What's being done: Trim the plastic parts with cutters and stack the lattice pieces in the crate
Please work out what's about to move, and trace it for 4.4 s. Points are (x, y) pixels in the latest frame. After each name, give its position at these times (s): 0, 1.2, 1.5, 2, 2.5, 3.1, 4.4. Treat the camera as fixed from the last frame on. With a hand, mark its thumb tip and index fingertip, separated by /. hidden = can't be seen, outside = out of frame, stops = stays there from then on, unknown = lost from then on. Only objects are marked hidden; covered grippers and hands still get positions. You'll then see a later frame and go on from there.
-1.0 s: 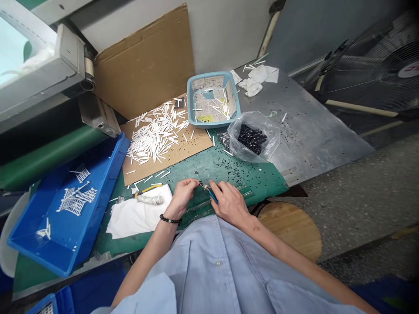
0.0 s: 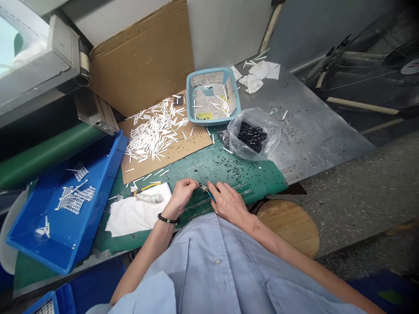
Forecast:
small black plastic part: (199, 185) (193, 186) (188, 182) hidden hidden hidden hidden
small black plastic part: hidden hidden hidden hidden (198, 180) (197, 189) (193, 183)
left hand: (199, 185)/(197, 189) (194, 186)/(194, 187) (191, 177)/(191, 178) (196, 171)/(196, 173) (196, 181)/(196, 185) (197, 189)/(196, 192) (194, 180)/(197, 183)

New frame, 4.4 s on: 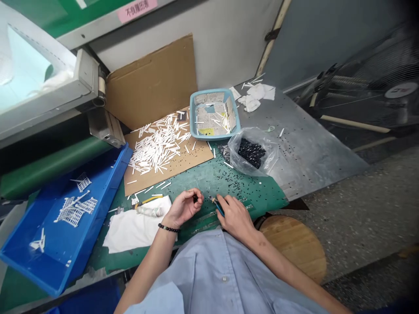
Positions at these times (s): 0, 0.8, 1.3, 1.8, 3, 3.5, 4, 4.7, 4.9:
blue-handled cutters: (218, 206) hidden hidden hidden (231, 190) stops
yellow cutters with wrapped handle: (149, 207) (149, 207) (149, 207) (149, 207) hidden (148, 201) (147, 213) (121, 222) (121, 222)
white plastic lattice piece: (83, 183) (83, 183) (83, 183) hidden hidden hidden (82, 223) (91, 225) (94, 224)
left hand: (195, 195)/(199, 198) (252, 148)/(257, 140) (91, 214)/(93, 209) (103, 195)/(91, 181) unknown
right hand: (220, 208)/(217, 196) (227, 196)/(220, 190) unknown

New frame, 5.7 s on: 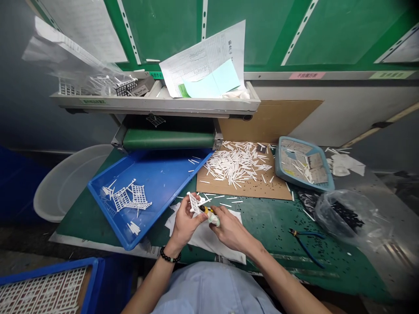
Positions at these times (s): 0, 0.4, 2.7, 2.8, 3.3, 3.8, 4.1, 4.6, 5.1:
yellow cutters with wrapped handle: (211, 215) (212, 205) hidden (207, 224) (225, 232) (202, 216) (200, 214) (201, 214) (205, 209)
white plastic lattice piece: (196, 204) (199, 195) hidden hidden hidden hidden hidden hidden hidden
white plastic lattice piece: (139, 195) (139, 195) (139, 195) (139, 195) (135, 195) (173, 201) (177, 205) (182, 206) (188, 203)
left hand: (206, 214)/(195, 196) (209, 202)/(200, 188) (88, 268)/(89, 257) (124, 226)/(121, 215) (137, 204)/(134, 207) (174, 206)/(170, 189) (185, 216)/(178, 194) (191, 218)/(182, 195) (197, 211)/(188, 196)
right hand: (213, 224)/(209, 208) (214, 212)/(215, 209) unknown

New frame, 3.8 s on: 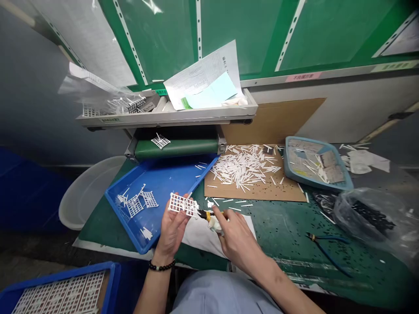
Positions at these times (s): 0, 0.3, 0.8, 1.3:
white plastic lattice piece: (183, 205) (186, 209) (191, 210) (197, 208)
left hand: (183, 209)/(179, 194) (193, 218)/(186, 198) (200, 220)/(190, 199) (206, 214)/(196, 200)
right hand: (225, 231)/(213, 208) (223, 228)/(211, 206) (220, 229)/(212, 207) (222, 222)/(218, 216)

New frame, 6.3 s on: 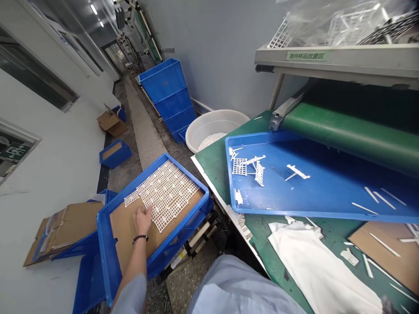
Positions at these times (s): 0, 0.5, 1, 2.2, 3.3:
yellow cutters with wrapped handle: hidden outside outside (400, 302) (399, 313)
white plastic lattice piece: (298, 172) (298, 172) (308, 173) (388, 270) (378, 280)
left hand: (151, 205)/(144, 206) (228, 184)/(224, 174) (332, 180)/(316, 165) outside/(402, 253) (402, 297)/(384, 264)

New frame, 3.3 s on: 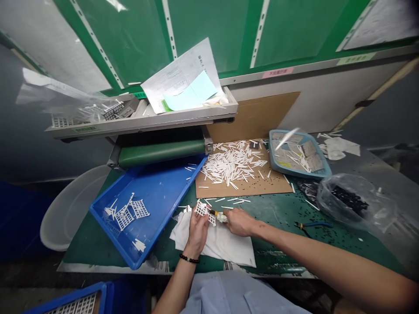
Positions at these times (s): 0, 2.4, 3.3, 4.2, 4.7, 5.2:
yellow cutters with wrapped handle: (220, 216) (192, 225) (222, 229) (188, 230) (191, 230) (192, 229)
white plastic lattice piece: (139, 208) (139, 208) (134, 212) (167, 228) (172, 224) (173, 224)
left hand: (208, 214)/(202, 204) outside (132, 215)/(132, 210) (169, 238)/(166, 211) (176, 237)/(172, 211) (177, 235)/(173, 211)
right hand: (227, 221)/(226, 218) (185, 237)/(192, 229) (216, 236)/(213, 224) (205, 237)/(188, 216) (205, 238)/(190, 219) (205, 238)/(191, 218)

